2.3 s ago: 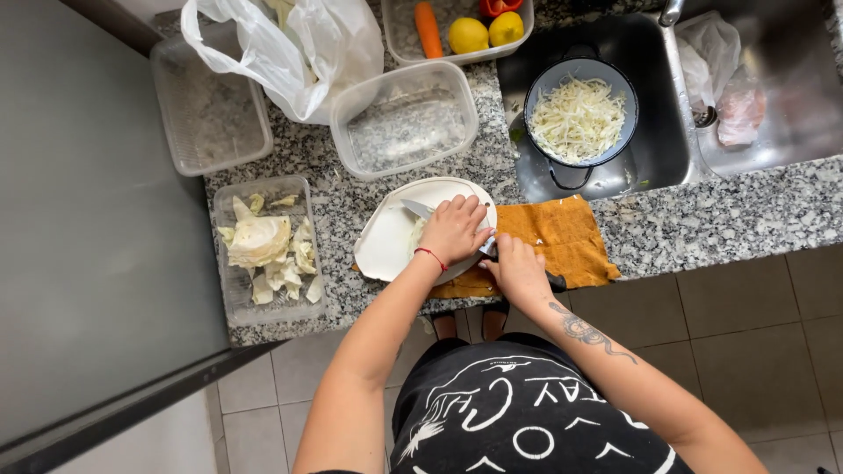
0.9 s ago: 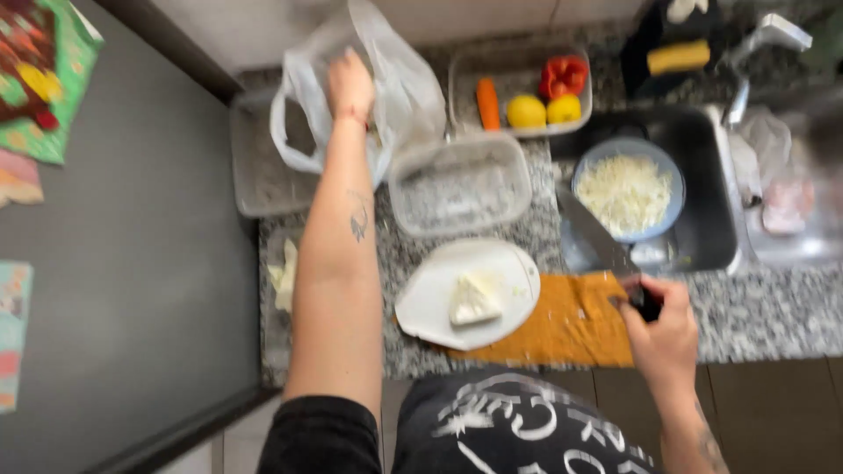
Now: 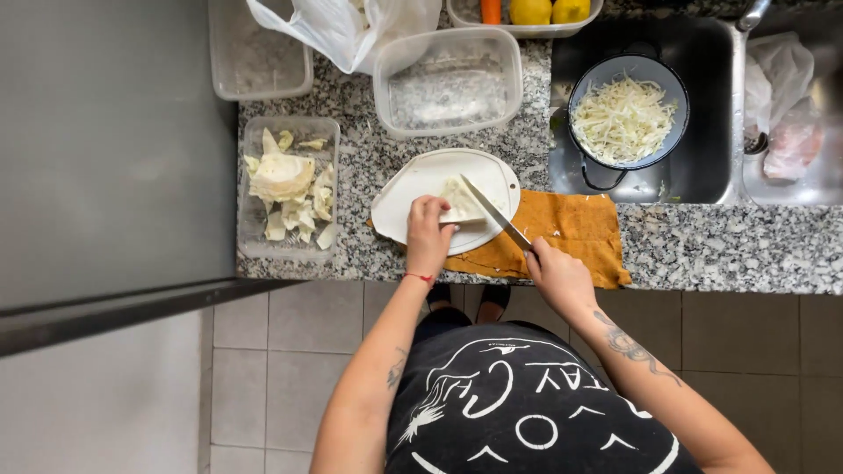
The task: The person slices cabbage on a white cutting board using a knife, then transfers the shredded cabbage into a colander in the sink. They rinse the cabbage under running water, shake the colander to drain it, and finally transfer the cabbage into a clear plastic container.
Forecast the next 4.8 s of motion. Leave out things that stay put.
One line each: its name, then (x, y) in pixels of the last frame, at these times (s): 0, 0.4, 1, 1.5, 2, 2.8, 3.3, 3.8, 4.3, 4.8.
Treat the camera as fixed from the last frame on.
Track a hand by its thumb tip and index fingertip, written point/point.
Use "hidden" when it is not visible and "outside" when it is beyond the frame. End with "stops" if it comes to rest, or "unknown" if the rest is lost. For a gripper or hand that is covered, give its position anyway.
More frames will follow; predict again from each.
large black-handled kitchen knife: (508, 229) (495, 221) (490, 221) (485, 206) (487, 213) (487, 219) (472, 200) (481, 214) (475, 205) (472, 207)
left hand: (453, 228)/(446, 210) (463, 210)/(465, 204) (465, 215)/(464, 199) (461, 210)/(464, 198) (464, 211)/(462, 196) (459, 214)/(456, 195) (460, 213)/(454, 193) (459, 211)/(453, 191) (450, 208)/(450, 194) (449, 208)/(450, 191)
right hand: (527, 258)/(537, 259) (511, 247)/(517, 248) (501, 247)/(509, 246) (494, 231)/(501, 230) (496, 239)/(506, 240) (498, 243)/(506, 244) (482, 224)/(491, 222) (493, 242)/(500, 241) (485, 228)/(491, 227) (481, 233)/(489, 233)

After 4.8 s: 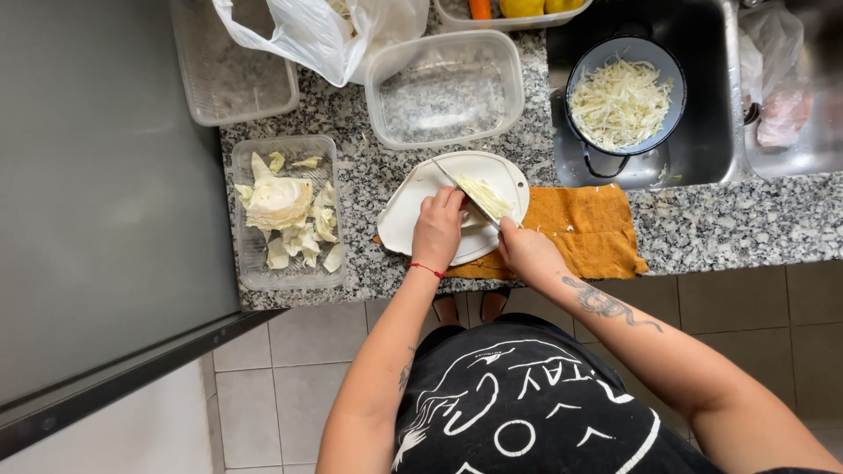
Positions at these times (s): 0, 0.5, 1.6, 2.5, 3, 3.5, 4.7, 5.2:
cabbage wedge: (478, 204) (481, 204) (484, 204) (491, 202) stops
right hand: (500, 240)/(508, 240) (504, 245)/(515, 243) (504, 252)/(514, 250) (511, 247)/(522, 245) (512, 254)/(521, 253) (499, 231)/(506, 232) (507, 254)/(516, 251) (500, 244)/(512, 241)

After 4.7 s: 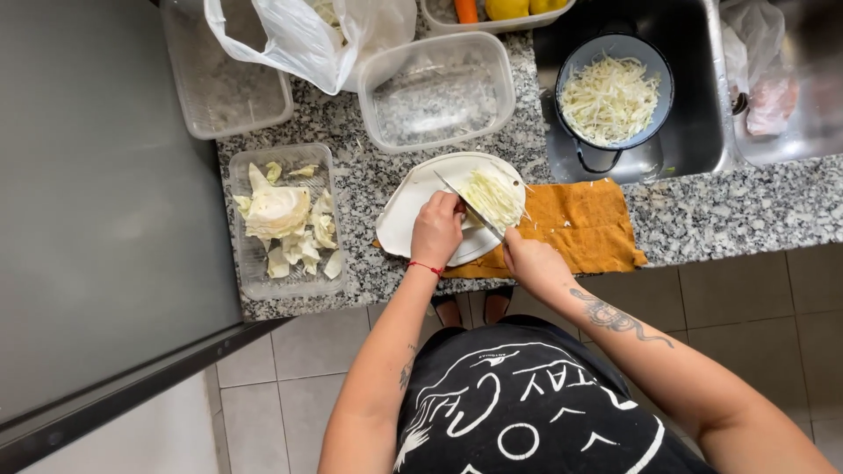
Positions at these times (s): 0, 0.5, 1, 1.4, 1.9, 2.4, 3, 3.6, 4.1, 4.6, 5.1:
large black-handled kitchen knife: (491, 228) (488, 216) (474, 217) (489, 232) (470, 214) (481, 227) (482, 225) (467, 221) (481, 238) (464, 220) (479, 237)
left hand: (457, 218)/(457, 210) (459, 218)/(457, 213) (459, 218)/(456, 214) (458, 219)/(453, 212) (460, 218)/(454, 213) (457, 217)/(451, 213) (462, 227)/(456, 220) (460, 226)/(457, 220) (457, 227)/(451, 224) stops
right hand: (504, 252)/(514, 248) (497, 241)/(509, 238) (486, 240)/(494, 238) (503, 256)/(514, 255) (477, 232)/(486, 230) (493, 253)/(502, 252) (496, 253)/(507, 250) (479, 243)/(485, 240) (495, 261)/(504, 259) (475, 241)/(482, 238) (493, 261)/(502, 260)

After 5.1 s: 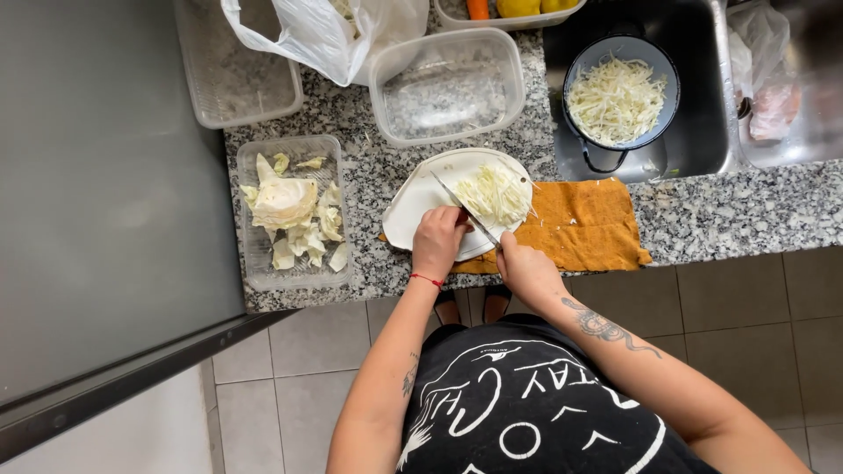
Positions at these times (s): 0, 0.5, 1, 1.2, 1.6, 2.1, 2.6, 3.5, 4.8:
large black-handled kitchen knife: (486, 232) (472, 219) (489, 237) (486, 235) (471, 217) (489, 235) (483, 229) (586, 187) (746, 113)
white cutting board: (457, 204) (457, 204) (457, 204) (457, 204) (457, 204) (457, 204) (457, 204) (478, 207) (621, 111)
cabbage wedge: (494, 195) (494, 195) (493, 195) (492, 195) (492, 195) (493, 194) (489, 196) (516, 189) (691, 56)
left hand: (464, 228)/(458, 220) (464, 229)/(460, 216) (463, 230)/(459, 221) (462, 229)/(457, 220) (462, 228)/(459, 218) (464, 224)/(460, 221) (452, 219)/(453, 214) (411, 204)/(414, 190) (590, 54)/(581, 69)
right hand: (500, 256)/(508, 255) (483, 242)/(491, 241) (499, 259)/(508, 258) (500, 259)/(507, 258) (481, 237)/(489, 233) (501, 257)/(511, 255) (494, 251)/(506, 250) (607, 237)/(604, 208) (713, 140)/(705, 130)

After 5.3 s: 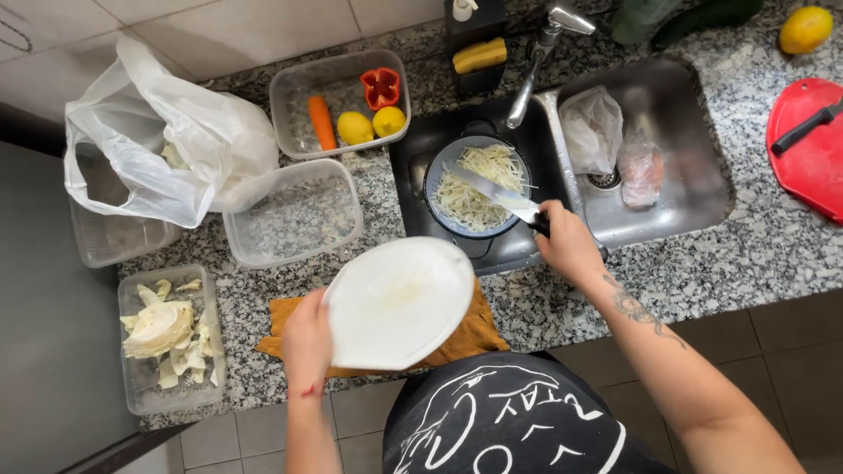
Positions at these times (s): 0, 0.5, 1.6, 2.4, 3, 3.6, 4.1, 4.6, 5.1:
large black-handled kitchen knife: (516, 204) (492, 205) (787, 193) (770, 203) (757, 209) stops
white cutting board: (398, 303) (360, 316) stops
blue enamel colander: (478, 187) (478, 187) (476, 191) (499, 186) (485, 184) (490, 184) (486, 184) (491, 188) (478, 188)
pile of shredded cabbage: (479, 188) (479, 188) (478, 191) (500, 190) (481, 186) (485, 193) (485, 183) (489, 187) (477, 193)
chrome faucet lever: (572, 20) (572, 20) (572, 20) (555, 16) (569, 7) stops
left hand: (321, 304)/(331, 291) (412, 282)/(402, 258) (460, 195)/(422, 177) (480, 215)/(455, 193) (469, 216)/(440, 200) (466, 213)/(437, 194) (467, 212)/(437, 193) (470, 217)/(440, 197) (463, 219)/(431, 199)
right hand: (543, 233)/(540, 211) (515, 238)/(528, 222) (758, 219)/(793, 206) (558, 58)/outside (481, 155)/(485, 145) (474, 203)/(461, 170) (472, 214)/(449, 192) (483, 209)/(465, 192) (484, 151)/(482, 139)

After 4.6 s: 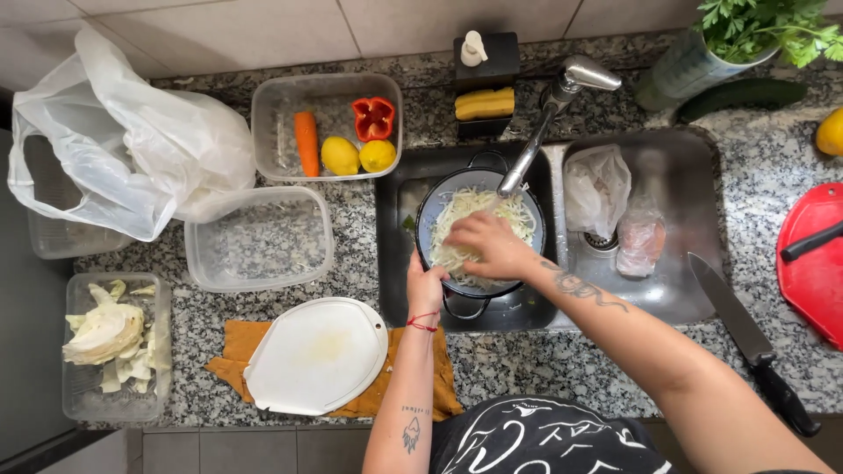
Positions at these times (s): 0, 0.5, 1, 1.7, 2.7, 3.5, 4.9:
pile of shredded cabbage: (479, 232) (466, 236) (472, 235) (483, 248) (472, 230) (457, 237) (462, 242)
right hand: (463, 268)/(448, 245) (474, 209)/(476, 190) (488, 215)/(472, 198) (465, 270)/(441, 232) (471, 275)/(450, 260) (482, 268)/(465, 224) (473, 200)/(473, 195)

